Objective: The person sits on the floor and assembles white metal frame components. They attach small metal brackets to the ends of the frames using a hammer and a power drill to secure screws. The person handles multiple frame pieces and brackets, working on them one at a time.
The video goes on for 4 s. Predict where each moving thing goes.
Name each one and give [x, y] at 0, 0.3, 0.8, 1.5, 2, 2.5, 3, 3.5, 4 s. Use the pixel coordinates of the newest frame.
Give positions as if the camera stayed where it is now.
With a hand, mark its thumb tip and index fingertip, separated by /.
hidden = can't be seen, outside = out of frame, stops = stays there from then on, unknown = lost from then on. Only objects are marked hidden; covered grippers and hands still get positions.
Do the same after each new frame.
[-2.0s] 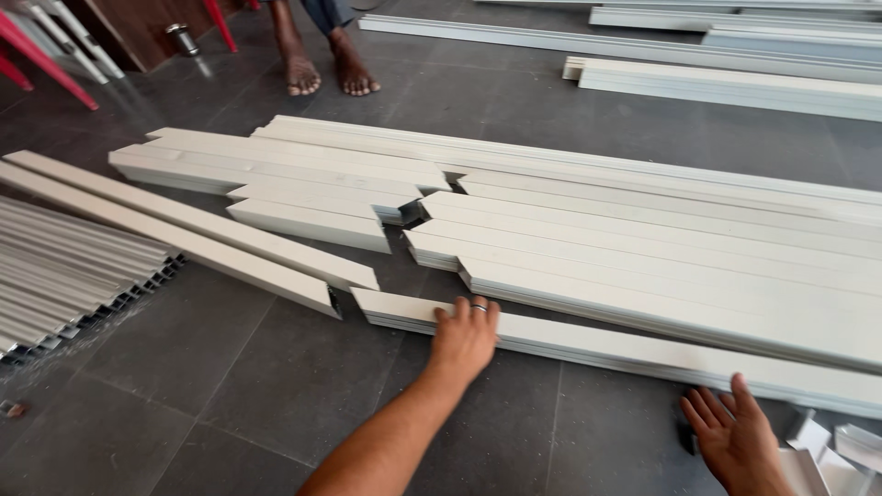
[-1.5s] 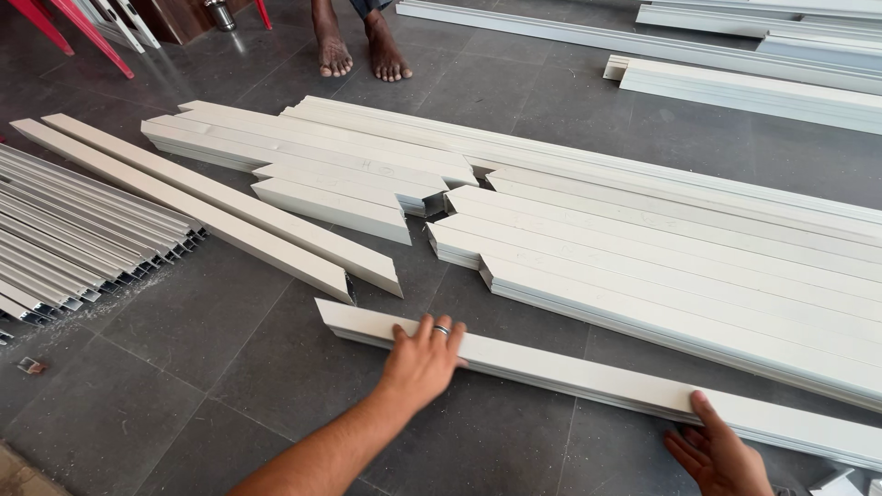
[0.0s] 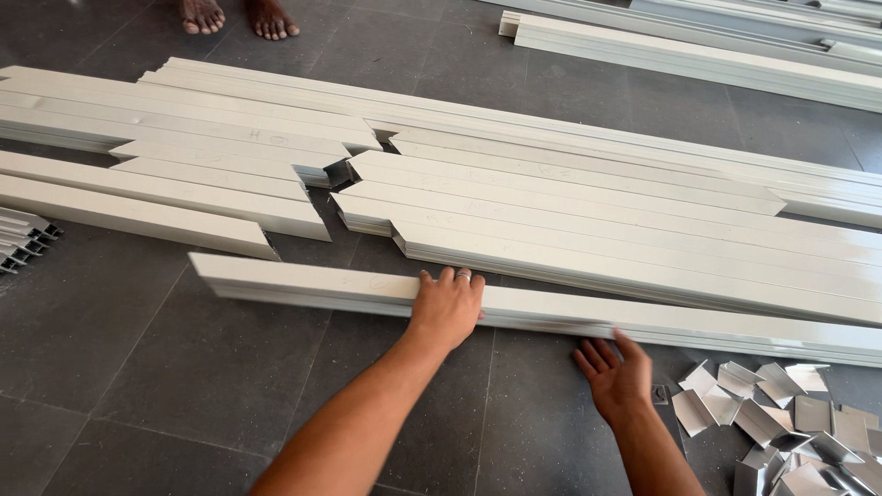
long white metal frame profile: [579, 314] [473, 361] [295, 456] outside outside outside outside [91, 465] [118, 423]
dark metal try square: [670, 413] [670, 413] [670, 413] [670, 413] [651, 441] [575, 439] [537, 412] [533, 401] [548, 392]
left hand: [484, 312]/[470, 282] [366, 374]/[360, 336] outside/[124, 452] outside/[201, 459] outside/[203, 445] [227, 489]/[254, 421] outside/[298, 439] [317, 482]/[340, 398] [317, 431]/[344, 369]
right hand: [618, 332]/[614, 334] [710, 364]/[645, 351] [467, 422]/[445, 400] [504, 416]/[514, 430] [638, 429]/[678, 424] [579, 382]/[582, 361] [560, 374]/[564, 372] [557, 384]/[559, 373] [563, 401]/[553, 353]

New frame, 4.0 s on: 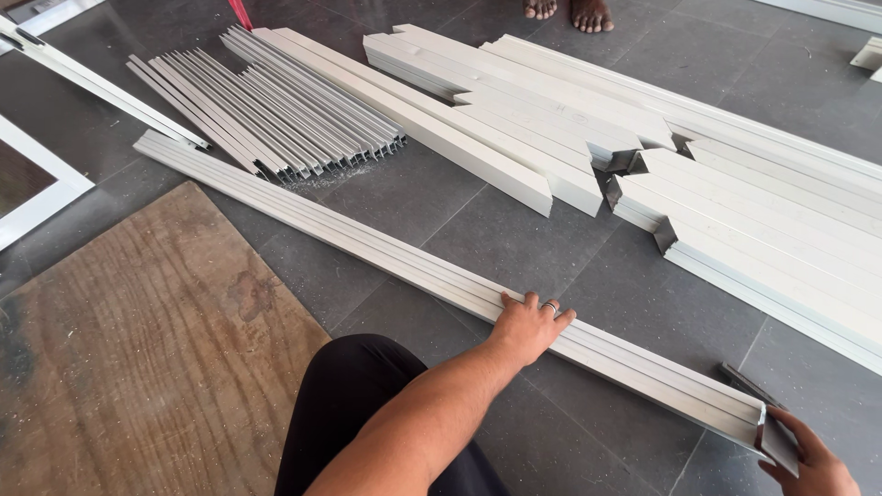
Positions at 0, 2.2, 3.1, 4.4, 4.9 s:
long white metal frame profile: [413, 267] [445, 313] stops
dark metal try square: [772, 427] [733, 461] stops
red and yellow cardboard screw box: hidden outside [777, 378] [822, 408] [836, 412]
left hand: [533, 344]/[572, 309] [543, 369]/[570, 319] [535, 361]/[560, 318] [781, 394]/[785, 391] [764, 368]/[788, 362]
right hand: [758, 457]/[767, 406] outside [758, 411]/[812, 351] [831, 451]/[851, 443] [846, 441]/[845, 428]

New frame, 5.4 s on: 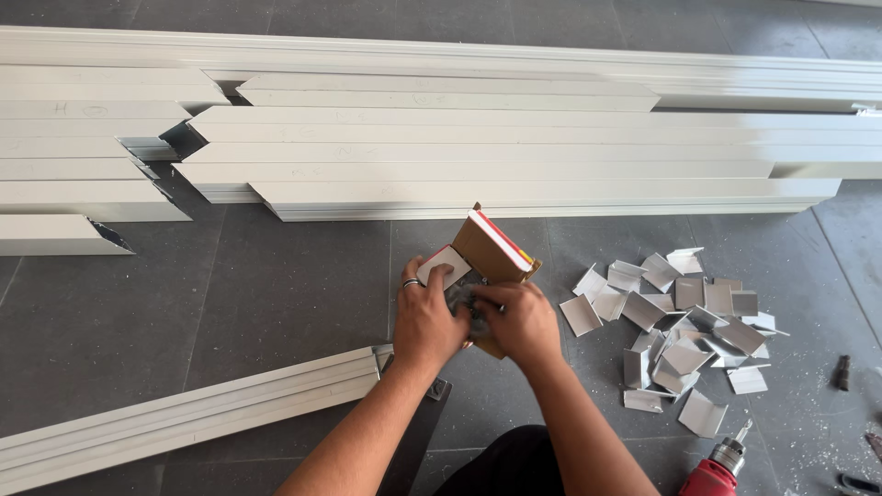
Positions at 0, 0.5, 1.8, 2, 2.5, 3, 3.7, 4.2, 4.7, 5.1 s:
pinch of small screws: hidden hidden hidden hidden hidden hidden [471, 307] [417, 345] [394, 365] [394, 365]
left hand: [462, 307]/[442, 266] [446, 303]/[412, 246] [446, 321]/[430, 277] [395, 354]/[381, 311] [253, 418]/[237, 383] [267, 415]/[246, 371] [280, 413]/[257, 368] [282, 412]/[258, 369] [282, 410]/[258, 367] [283, 446]/[256, 371]
right hand: [479, 302]/[476, 288] [484, 317]/[496, 284] [468, 318]/[472, 304] [465, 317]/[472, 308] [469, 311]/[472, 293] [478, 306]/[477, 291] [479, 300]/[483, 283] [437, 338]/[432, 325] [484, 296]/[474, 291] [476, 322]/[464, 296]

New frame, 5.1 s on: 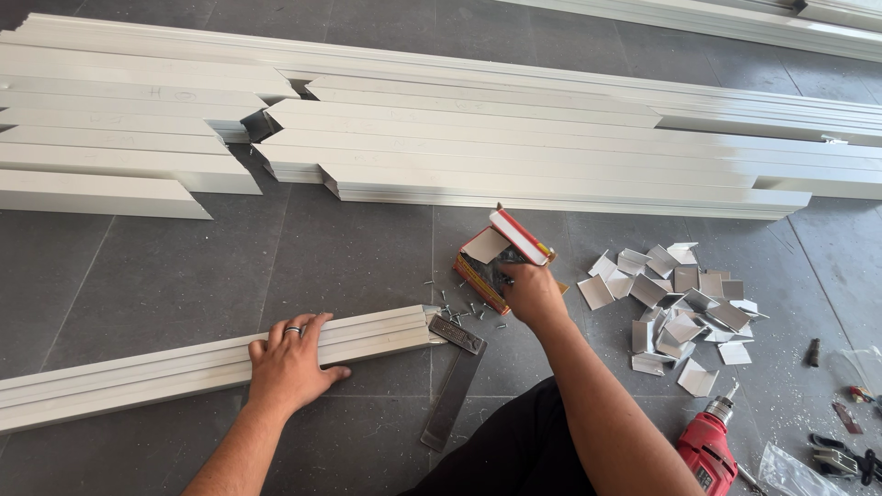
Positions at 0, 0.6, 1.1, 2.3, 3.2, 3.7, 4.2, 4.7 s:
left hand: [348, 380]/[325, 319] [344, 370]/[325, 318] [329, 374]/[317, 322] [314, 376]/[306, 324] [302, 377]/[306, 325] [314, 381]/[312, 325] [329, 381]/[324, 316] [378, 355]/[370, 296]
right hand: [510, 288]/[500, 268] [498, 287]/[509, 279] [510, 269]/[513, 258] [468, 320]/[438, 307] [489, 326]/[461, 323] [480, 325]/[455, 308] [534, 317]/[527, 304] [564, 306]/[567, 292]

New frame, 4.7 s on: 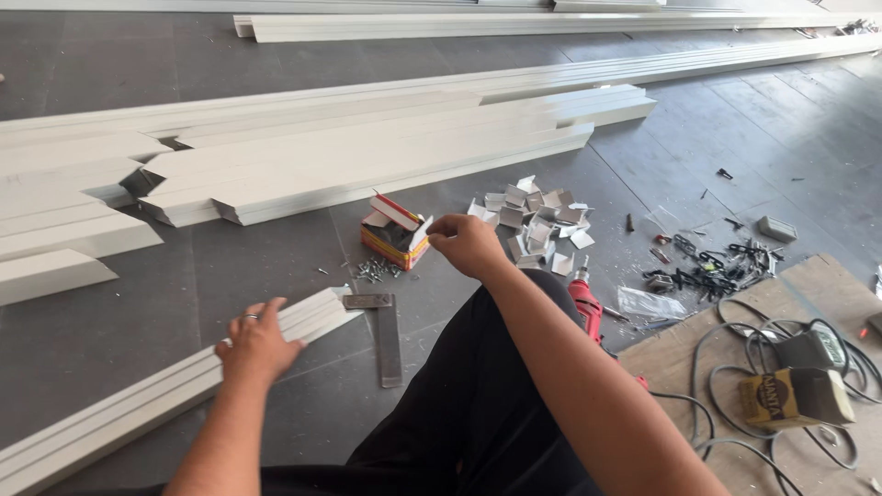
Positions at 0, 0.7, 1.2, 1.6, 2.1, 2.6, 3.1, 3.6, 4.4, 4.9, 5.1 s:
small metal angle bracket: hidden [542, 242] [413, 283] [324, 377] [338, 365] [347, 364] [367, 309] [343, 335] stops
left hand: [304, 345]/[279, 299] [278, 350]/[246, 313] [334, 319]/[316, 294] [265, 337]/[243, 323] [334, 364]/[322, 354] [336, 358]/[338, 350] [285, 356]/[287, 346] [324, 350]/[334, 354] [312, 339]/[316, 345] [318, 338]/[312, 348] [317, 332]/[306, 342]
right hand: [432, 237]/[432, 228] [538, 252]/[535, 244] [416, 284]/[417, 273] [334, 369]/[336, 362] [337, 351]/[341, 344] [347, 348]/[351, 341] [381, 298]/[381, 301] [355, 319]/[351, 320] [352, 322]/[347, 324] stops

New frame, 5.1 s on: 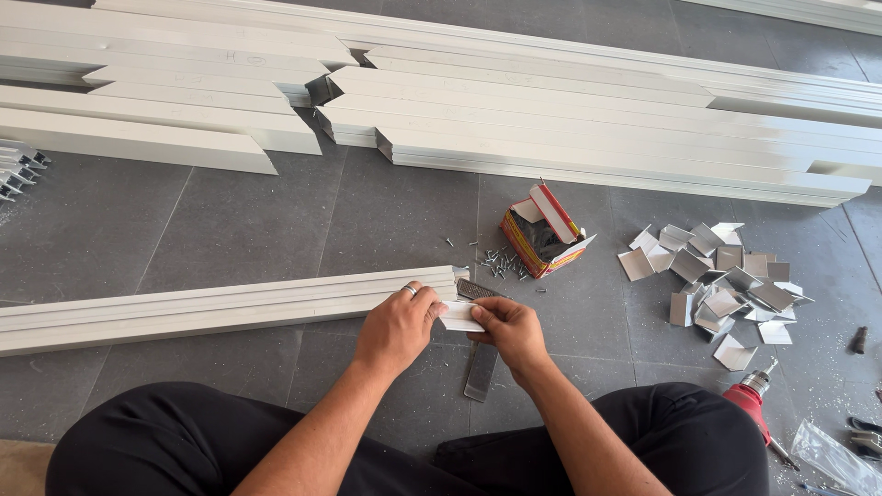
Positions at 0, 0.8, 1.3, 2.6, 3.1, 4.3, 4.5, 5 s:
small metal angle bracket: [462, 316] [466, 321] [449, 325] [461, 322] [457, 314] [447, 350] [447, 341] [443, 336]
left hand: [444, 306]/[429, 309] [432, 307]/[429, 317] [441, 322]/[437, 318] [449, 327]/[439, 335] [438, 324]/[426, 325] [439, 337]/[437, 338] [440, 334]/[442, 332] [438, 327]/[437, 324]
right hand: [475, 306]/[467, 307] [481, 307]/[473, 303] [474, 320]/[468, 318] [476, 317]/[475, 318] [466, 324]/[465, 317] [449, 342]/[457, 331] [467, 322]/[462, 321] [469, 316]/[458, 317]

